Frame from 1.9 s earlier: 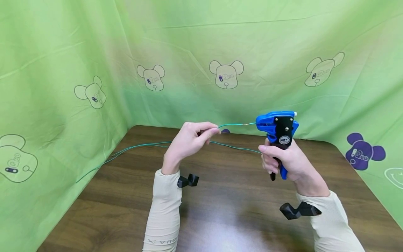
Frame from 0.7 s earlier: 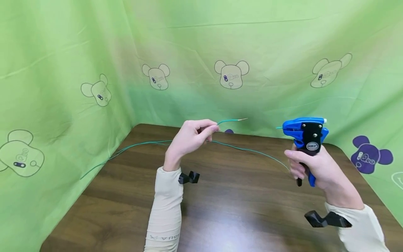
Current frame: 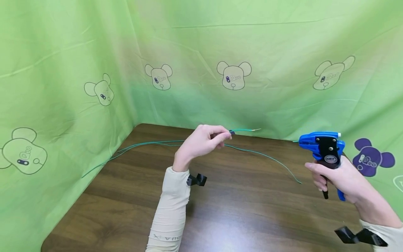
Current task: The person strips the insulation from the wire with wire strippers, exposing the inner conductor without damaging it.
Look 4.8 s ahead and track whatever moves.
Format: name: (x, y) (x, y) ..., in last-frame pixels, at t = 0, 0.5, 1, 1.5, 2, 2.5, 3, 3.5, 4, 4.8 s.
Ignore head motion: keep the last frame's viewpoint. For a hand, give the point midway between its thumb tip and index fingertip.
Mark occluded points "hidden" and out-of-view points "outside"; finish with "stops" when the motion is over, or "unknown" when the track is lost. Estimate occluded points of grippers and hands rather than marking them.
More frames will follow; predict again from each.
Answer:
blue and black wire stripper: (327, 154) (336, 163) (348, 172) (356, 178) (353, 185) (357, 184) (350, 172) (345, 163) (344, 159) (347, 152)
green wire: (170, 145) (175, 150) (180, 153) (182, 154) (185, 155) stops
left hand: (241, 139) (248, 150) (258, 164) (261, 170) (265, 176) (268, 184) (269, 190) (270, 191) (270, 186) (271, 174)
right hand: (324, 170) (337, 180) (350, 189) (356, 194) (356, 198) (361, 193) (356, 182) (347, 170) (345, 164) (343, 156)

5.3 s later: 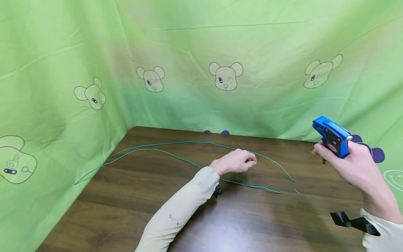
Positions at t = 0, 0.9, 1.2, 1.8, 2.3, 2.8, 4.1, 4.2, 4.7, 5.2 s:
blue and black wire stripper: (333, 141) (326, 137) (328, 137) (329, 134) (329, 136) (322, 140) (326, 141) (325, 140) (324, 141) (329, 141)
left hand: (265, 164) (273, 159) (276, 156) (279, 160) (282, 161) (287, 162) (284, 164) (284, 163) (284, 161) (285, 156)
right hand: (325, 148) (318, 144) (316, 142) (314, 141) (316, 143) (311, 145) (312, 145) (312, 145) (311, 145) (315, 145)

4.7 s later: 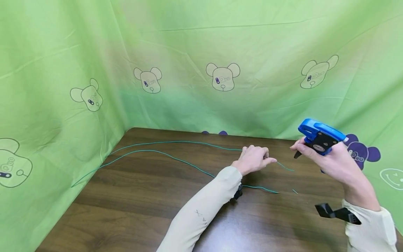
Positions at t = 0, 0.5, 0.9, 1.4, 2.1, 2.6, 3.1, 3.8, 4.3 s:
blue and black wire stripper: (321, 141) (325, 142) (326, 141) (319, 141) (317, 141) (312, 144) (305, 145) (293, 142) (291, 143)
green wire: (201, 143) (201, 143) (200, 142) (196, 144) (194, 142) (193, 142) (191, 141) (188, 141) (187, 141)
left hand: (282, 161) (282, 157) (279, 153) (272, 150) (267, 147) (262, 145) (256, 144) (250, 140) (248, 138)
right hand: (307, 145) (311, 146) (312, 144) (308, 145) (307, 147) (304, 151) (298, 152) (287, 149) (284, 150)

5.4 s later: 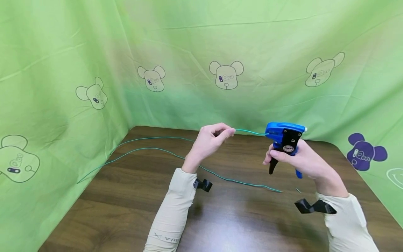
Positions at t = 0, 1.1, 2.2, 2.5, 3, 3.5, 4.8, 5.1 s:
blue and black wire stripper: (287, 143) (282, 144) (280, 144) (280, 145) (280, 145) (279, 146) (272, 145) (274, 141)
right hand: (281, 154) (277, 155) (278, 157) (278, 159) (277, 159) (274, 161) (267, 159) (272, 156)

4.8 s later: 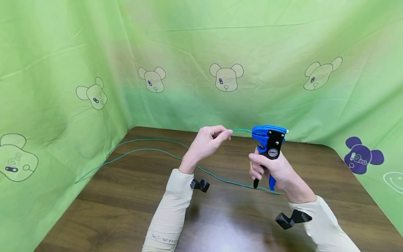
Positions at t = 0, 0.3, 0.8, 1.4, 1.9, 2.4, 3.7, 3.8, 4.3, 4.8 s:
blue and black wire stripper: (271, 147) (273, 143) (276, 143) (276, 144) (275, 145) (276, 145) (280, 144) stops
right hand: (266, 161) (271, 158) (272, 158) (273, 159) (272, 161) (273, 161) stops

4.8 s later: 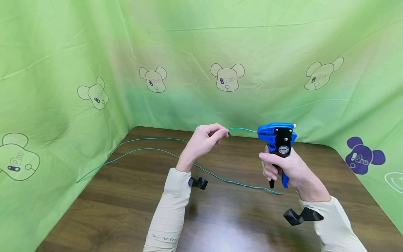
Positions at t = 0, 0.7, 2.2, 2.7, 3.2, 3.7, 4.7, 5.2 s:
blue and black wire stripper: (280, 144) (283, 143) (303, 142) (306, 146) (305, 152) (314, 158) (325, 171) (323, 175)
green wire: (181, 140) (180, 138) (179, 136) (185, 137) (188, 137) (190, 137) (193, 139) (193, 139)
left hand: (238, 135) (237, 135) (237, 135) (247, 142) (252, 149) (258, 152) (262, 160) (265, 164)
right hand: (277, 160) (280, 158) (295, 157) (302, 160) (303, 166) (313, 171) (321, 176) (326, 184)

